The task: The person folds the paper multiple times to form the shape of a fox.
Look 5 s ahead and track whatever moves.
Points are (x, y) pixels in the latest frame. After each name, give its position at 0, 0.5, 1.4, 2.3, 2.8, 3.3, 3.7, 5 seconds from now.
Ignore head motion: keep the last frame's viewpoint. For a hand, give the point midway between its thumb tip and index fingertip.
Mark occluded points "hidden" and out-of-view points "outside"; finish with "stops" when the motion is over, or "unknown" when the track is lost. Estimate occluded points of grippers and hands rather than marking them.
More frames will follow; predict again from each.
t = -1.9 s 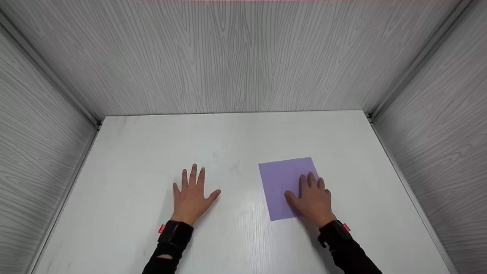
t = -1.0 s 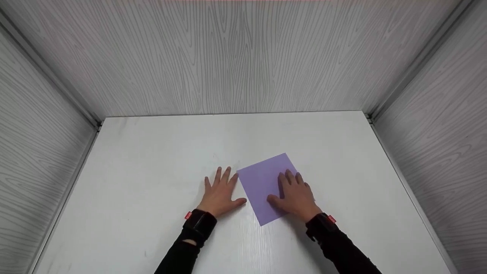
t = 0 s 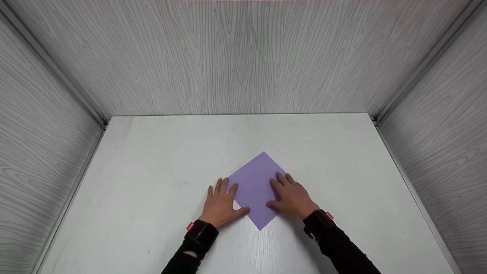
right hand: (267, 188) (264, 189) (260, 165) (252, 162) (259, 155) (259, 171) (259, 183) (260, 195)

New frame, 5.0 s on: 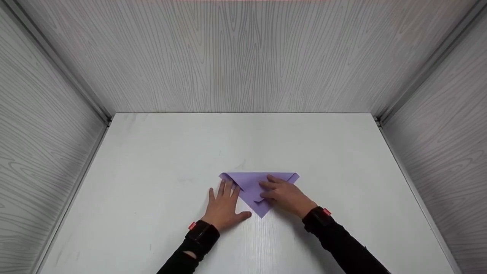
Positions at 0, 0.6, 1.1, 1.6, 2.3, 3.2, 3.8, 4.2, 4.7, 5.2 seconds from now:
left hand: (241, 195) (241, 196) (241, 196) (245, 201) (245, 201) (245, 201) (244, 202) (237, 191) (249, 184) (251, 185)

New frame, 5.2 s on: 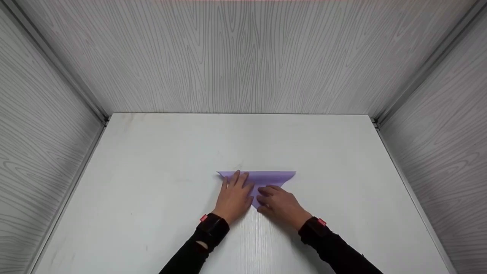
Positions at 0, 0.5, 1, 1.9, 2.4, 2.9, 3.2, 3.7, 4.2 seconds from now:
left hand: (249, 186) (252, 183) (251, 182) (229, 178) (234, 178) (245, 183) stops
right hand: (256, 201) (255, 201) (255, 200) (254, 202) (254, 202) (255, 202) (255, 197) (253, 173) (250, 168)

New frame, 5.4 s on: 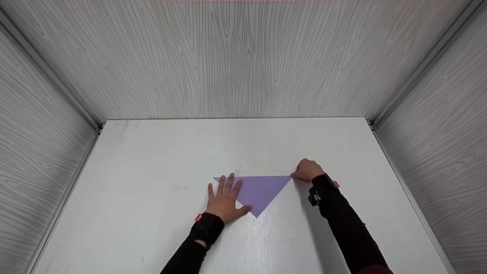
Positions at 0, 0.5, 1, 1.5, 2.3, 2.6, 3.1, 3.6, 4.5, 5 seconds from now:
purple origami paper: (255, 191) (258, 197) stops
left hand: (242, 190) (246, 197) (248, 199) (254, 191) (239, 190) (229, 190) (221, 190) (238, 186) (247, 193) (248, 193)
right hand: (293, 174) (280, 168) (266, 183) (266, 184) (266, 184) (267, 185) (266, 184) (266, 184) (257, 182) (279, 182)

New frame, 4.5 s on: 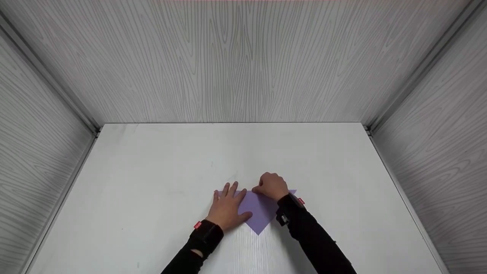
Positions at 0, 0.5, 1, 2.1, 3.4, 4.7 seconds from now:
left hand: (245, 198) (245, 198) (245, 198) (245, 198) (245, 187) (239, 189)
right hand: (254, 187) (276, 186) (293, 186) (265, 187) stops

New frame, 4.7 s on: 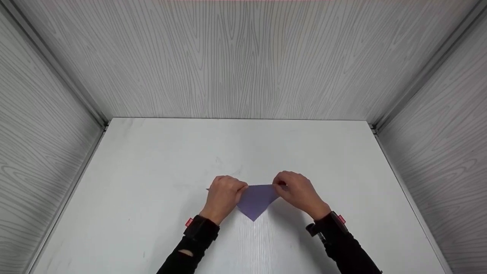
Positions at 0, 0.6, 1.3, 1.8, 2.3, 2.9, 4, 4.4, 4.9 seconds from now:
left hand: (244, 183) (239, 180) (241, 181) (245, 183) (251, 181) (246, 181) (219, 180) (214, 179) (229, 179)
right hand: (272, 182) (284, 181) (283, 173) (260, 182) (259, 181) (258, 181) (268, 180) (271, 179) (268, 182)

